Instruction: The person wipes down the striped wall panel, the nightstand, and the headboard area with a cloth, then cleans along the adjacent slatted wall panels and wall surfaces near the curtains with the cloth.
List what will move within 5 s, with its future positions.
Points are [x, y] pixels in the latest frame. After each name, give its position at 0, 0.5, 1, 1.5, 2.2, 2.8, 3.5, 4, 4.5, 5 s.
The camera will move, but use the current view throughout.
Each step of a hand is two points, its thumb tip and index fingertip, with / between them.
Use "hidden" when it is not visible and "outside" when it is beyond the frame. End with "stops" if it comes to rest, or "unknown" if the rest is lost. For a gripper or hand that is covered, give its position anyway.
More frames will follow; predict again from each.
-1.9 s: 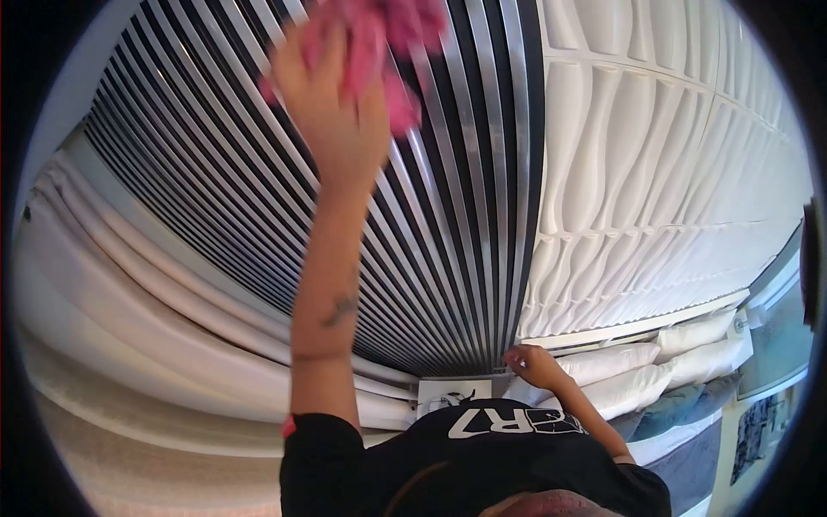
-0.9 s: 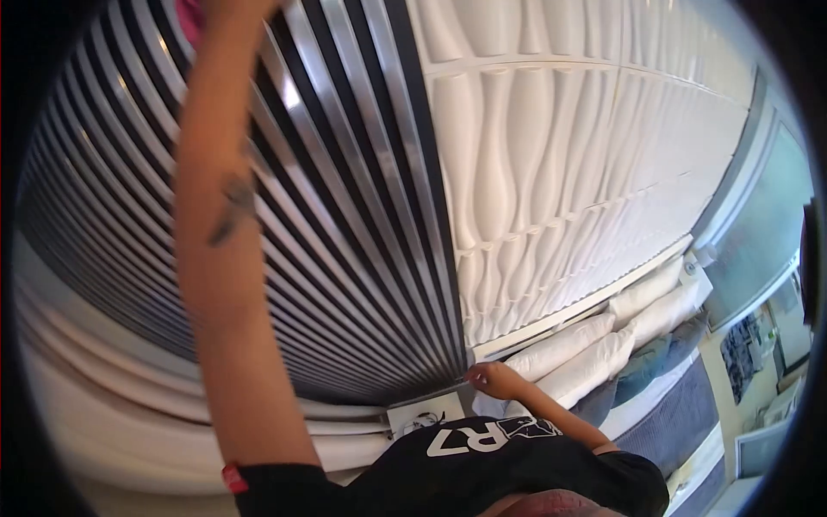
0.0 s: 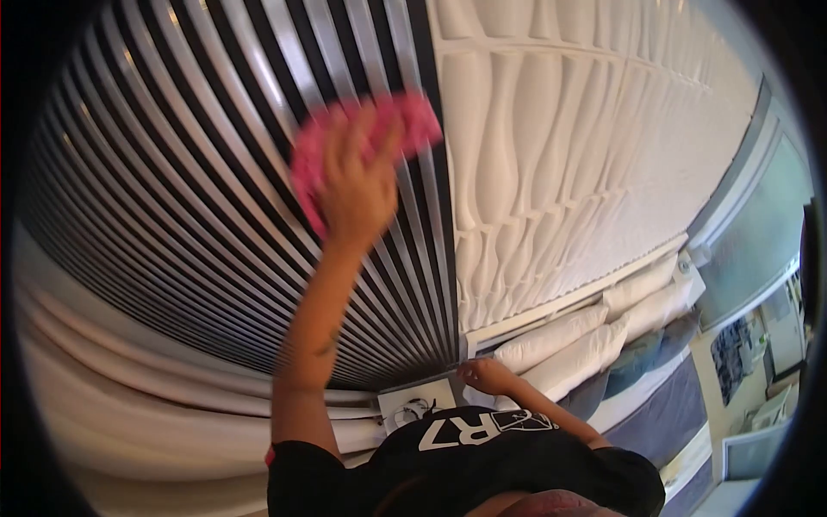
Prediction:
pink cleaning cloth: [355, 136] [306, 36] [393, 236] [384, 238] [372, 241] [344, 309] [252, 266] [312, 329] [262, 325] [260, 332]
left hand: [382, 161]/[404, 119] [415, 11]/outside [415, 247]/[439, 219] [427, 86]/[421, 45] [398, 250]/[395, 220] [368, 316]/[363, 298] [274, 253]/[251, 244] [317, 333]/[298, 319] [278, 310]/[259, 307] [274, 310]/[250, 311]
right hand: [465, 377]/[461, 375] [483, 382]/[480, 380] [466, 384]/[463, 381] [469, 385]/[464, 382] [463, 399]/[459, 397] [439, 377]/[436, 374] [415, 376]/[411, 374] [403, 364]/[398, 362] [353, 276]/[340, 279] [301, 287]/[296, 287]

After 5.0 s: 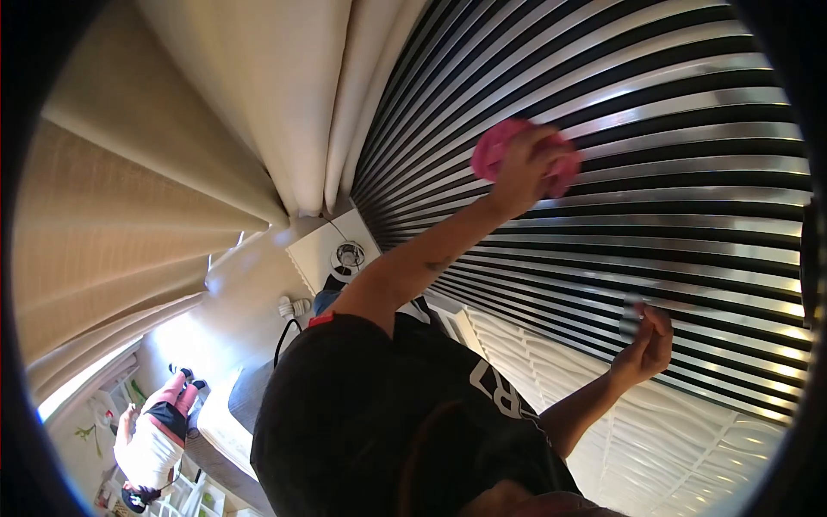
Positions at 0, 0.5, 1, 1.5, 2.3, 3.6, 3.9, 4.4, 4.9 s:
pink cleaning cloth: [519, 153] [529, 139] [555, 121] [459, 119] [452, 119] [507, 24] [441, 57] [414, 31] [381, 93]
left hand: [553, 176]/[566, 154] [563, 167]/[564, 120] [556, 125]/[572, 91] [464, 103]/[452, 88] [465, 117]/[453, 107] [520, 33]/outside [456, 66]/[436, 42] [425, 44]/[412, 29] [393, 87]/[387, 84]
right hand: [651, 320]/[649, 309] [649, 323]/[648, 312] [645, 322]/[643, 311] [636, 329]/[636, 318] [645, 343]/[646, 332] [679, 374]/[681, 363] [678, 357]/[679, 349] [679, 357]/[678, 351] [673, 366]/[675, 362]

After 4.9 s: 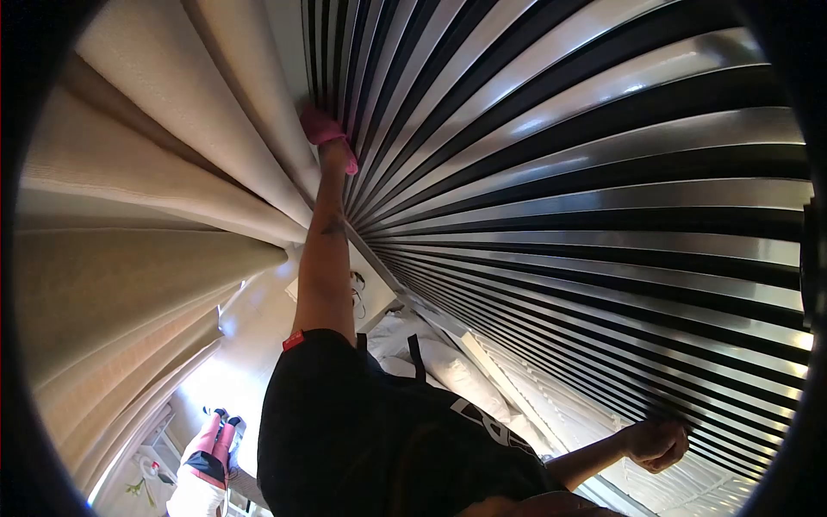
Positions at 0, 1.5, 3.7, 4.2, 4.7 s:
pink cleaning cloth: [326, 132] [333, 150] hidden hidden hidden
beige curtain: [149, 226] [149, 226] [104, 280] hidden hidden
left hand: [336, 123]/[330, 119] [341, 139]/[329, 135] [193, 54]/[179, 44] unknown

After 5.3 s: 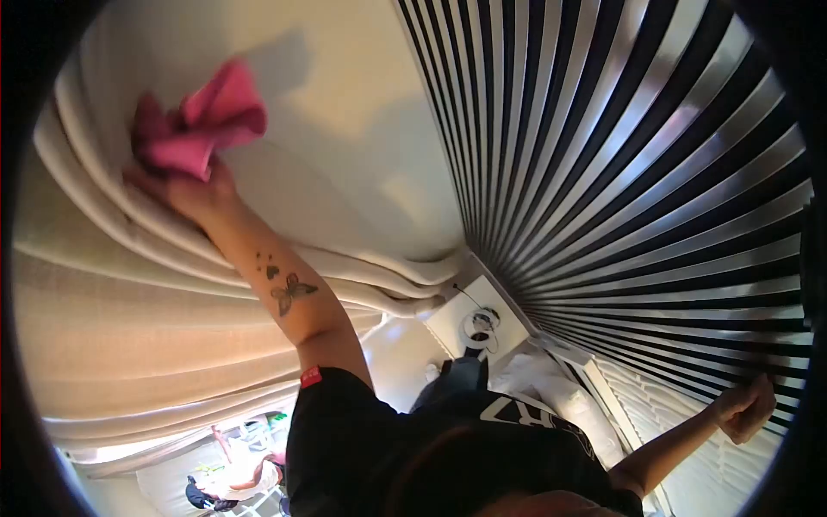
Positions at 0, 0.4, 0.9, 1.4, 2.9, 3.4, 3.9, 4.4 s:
pink cleaning cloth: [207, 121] [128, 216] hidden hidden hidden [500, 95] [598, 185] [661, 278]
beige curtain: [162, 317] [89, 318] [43, 273] [313, 268] stops
left hand: [131, 164]/[148, 113] [94, 194]/[97, 176] unknown
right hand: [760, 395]/[767, 378] [757, 389]/[764, 377] [751, 385]/[759, 375] [744, 390]/[752, 378] [755, 393]/[763, 372] [762, 374]/[764, 364] [758, 373]/[761, 366] [697, 406]/[697, 402]

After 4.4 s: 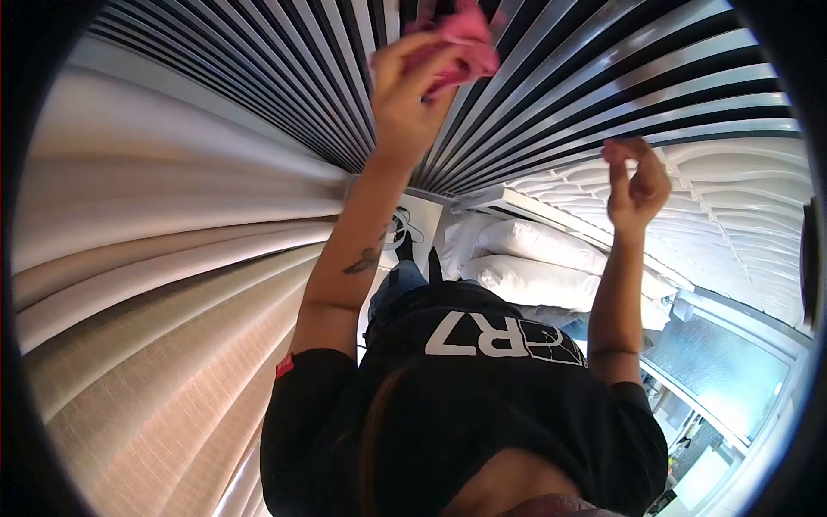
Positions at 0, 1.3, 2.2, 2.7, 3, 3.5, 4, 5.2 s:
pink cleaning cloth: [452, 49] [561, 45] [428, 116] [429, 146] [420, 147] [423, 145] [428, 141] [453, 324]
left hand: [439, 81]/[436, 45] [414, 183]/[421, 165] [338, 265]/[332, 259] [331, 274]/[327, 271] [261, 244]/[248, 246] [315, 272]/[308, 271] [351, 324]/[345, 322] [315, 318]/[314, 312]
right hand: [616, 151]/[612, 146] [567, 71]/[585, 43] [464, 125]/[443, 100] [447, 146]/[435, 127] [447, 146]/[428, 125] [445, 140]/[425, 124] [442, 132]/[428, 123] [449, 318]/[456, 308]

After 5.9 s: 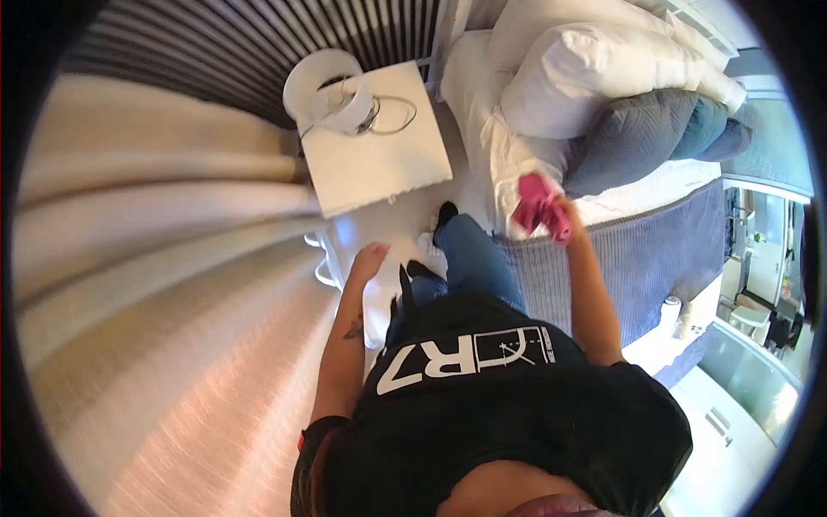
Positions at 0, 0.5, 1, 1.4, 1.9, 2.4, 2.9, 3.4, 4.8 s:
pink cleaning cloth: [541, 207] [519, 218] [492, 239] [503, 229] [482, 151] [433, 219] [406, 241] [469, 223] [433, 180]
left hand: [387, 252]/[385, 249] [447, 84]/[441, 69] [442, 78]/[436, 71] [431, 170]/[437, 164] unknown
right hand: [552, 200]/[543, 198] [529, 220]/[514, 215] [503, 242]/[490, 238] [512, 230]/[503, 225] [482, 149]/[480, 154] [433, 223]/[431, 217] [408, 245]/[411, 236] [469, 227]/[469, 216] [432, 183]/[428, 169]

